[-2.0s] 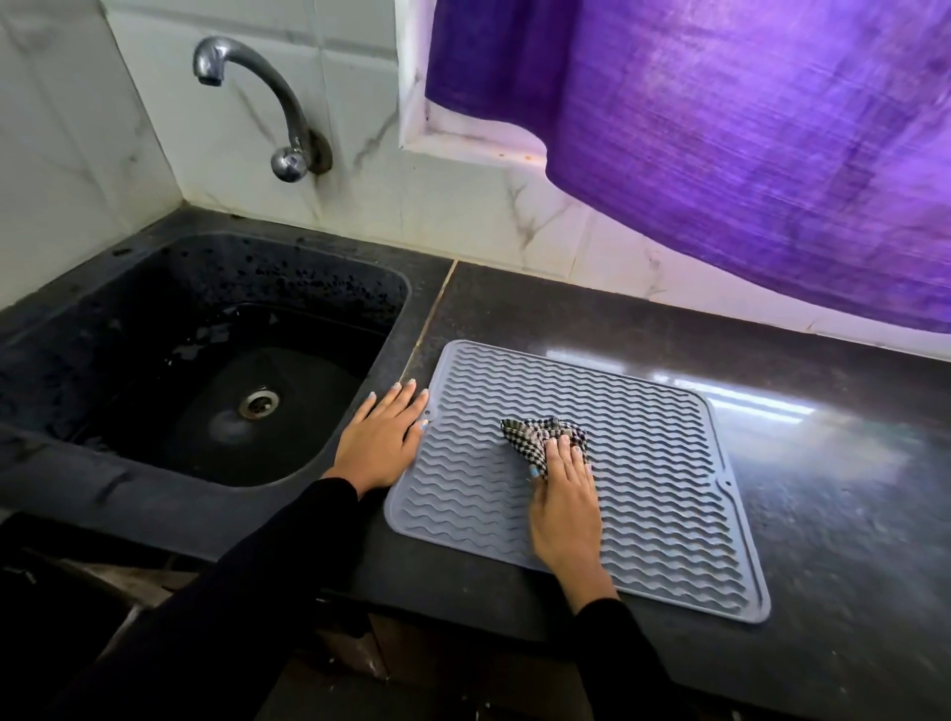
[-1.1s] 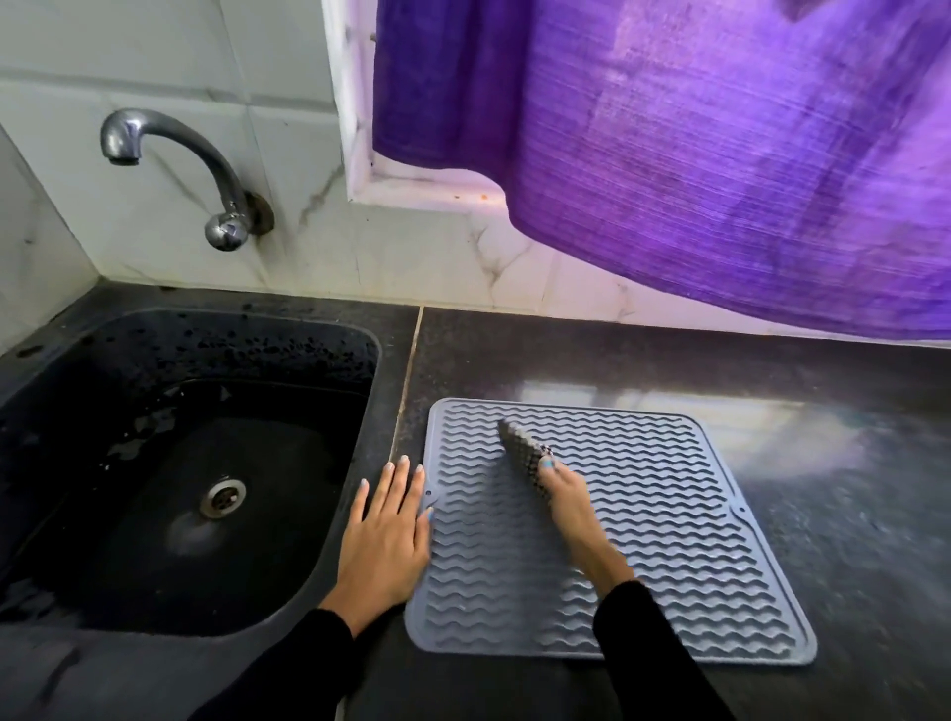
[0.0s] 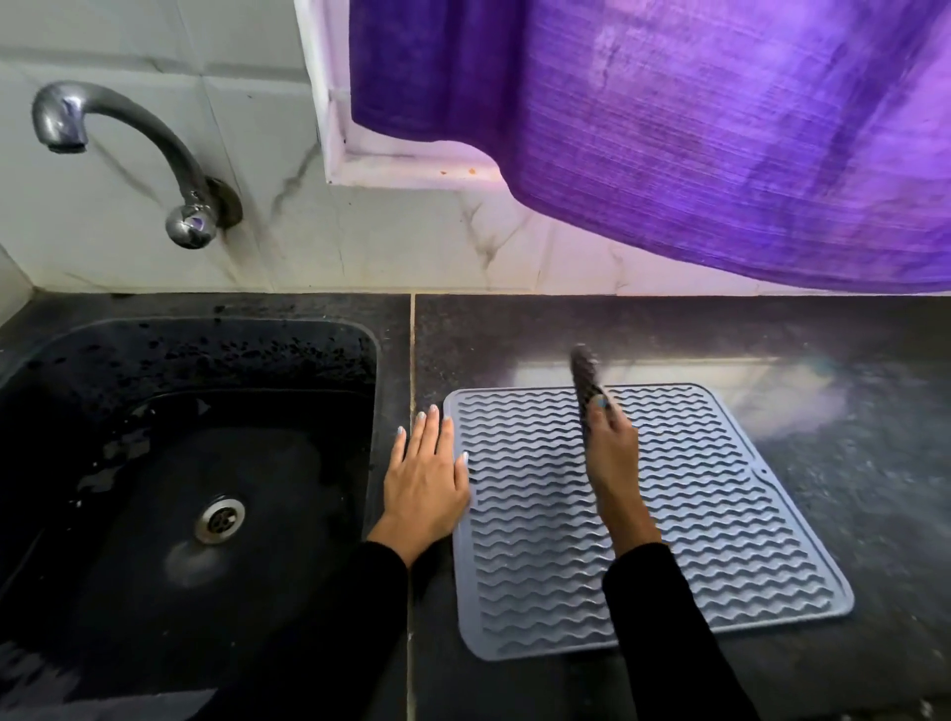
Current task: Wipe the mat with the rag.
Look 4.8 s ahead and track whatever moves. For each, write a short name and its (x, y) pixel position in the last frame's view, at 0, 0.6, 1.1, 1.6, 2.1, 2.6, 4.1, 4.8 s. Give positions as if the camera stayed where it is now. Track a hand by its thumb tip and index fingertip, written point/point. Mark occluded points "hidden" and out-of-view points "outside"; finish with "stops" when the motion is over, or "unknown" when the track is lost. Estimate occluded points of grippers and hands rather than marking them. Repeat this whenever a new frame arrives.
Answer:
black and white checkered rag: (587, 387) (517, 412) (609, 419) (630, 423) (648, 466) (685, 448) (546, 488) (574, 508)
left hand: (462, 451)/(446, 408) (453, 452)/(440, 422) (456, 448)/(438, 409) (458, 447)/(440, 409) (455, 448)/(439, 411) (454, 448)/(432, 415) (457, 476)/(438, 435) (457, 474)/(437, 436)
right hand: (590, 399)/(579, 393) (509, 432)/(507, 403) (597, 441)/(602, 414) (632, 427)/(605, 427) (607, 487)/(608, 460) (675, 423)/(639, 415) (531, 491)/(513, 460) (537, 549)/(539, 505)

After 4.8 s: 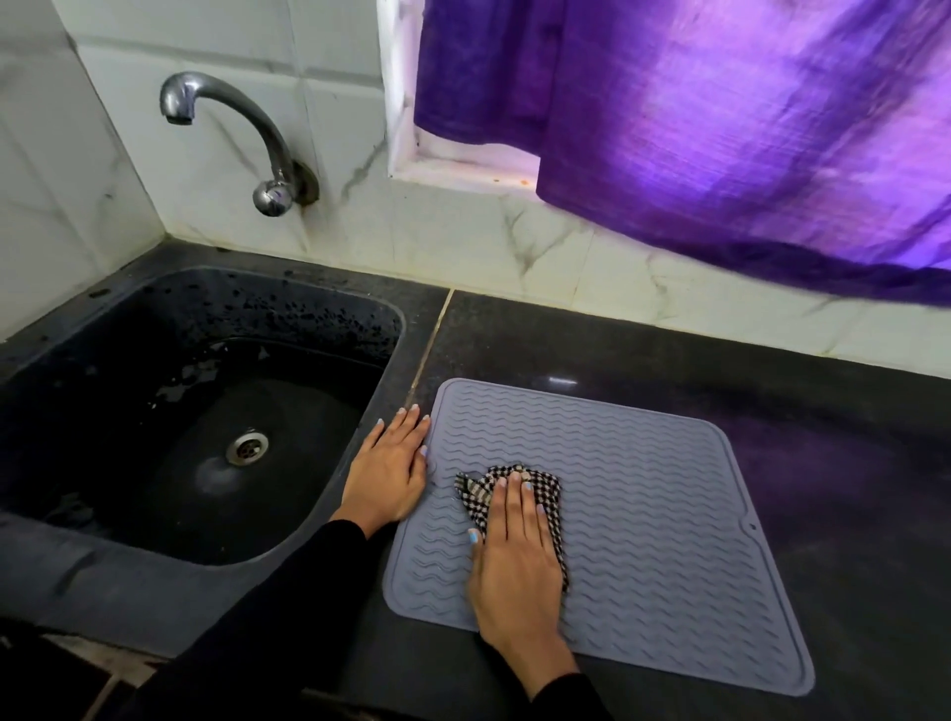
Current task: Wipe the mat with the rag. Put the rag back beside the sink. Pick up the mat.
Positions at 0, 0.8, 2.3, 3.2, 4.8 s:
black and white checkered rag: (513, 502) (281, 384) (163, 250) (171, 255) (171, 255)
gray wavy-ridged silicone mat: (591, 523) (591, 523) (591, 523) (591, 523) (485, 354)
left hand: (423, 447)/(424, 413) (225, 352)/(248, 345) (96, 216)/(98, 215) (424, 424)/(422, 438) (460, 455)/(440, 439)
right hand: (476, 536)/(498, 500) (285, 363)/(266, 360) (169, 233)/(174, 229) (667, 464)/(671, 456) (512, 245)/(502, 234)

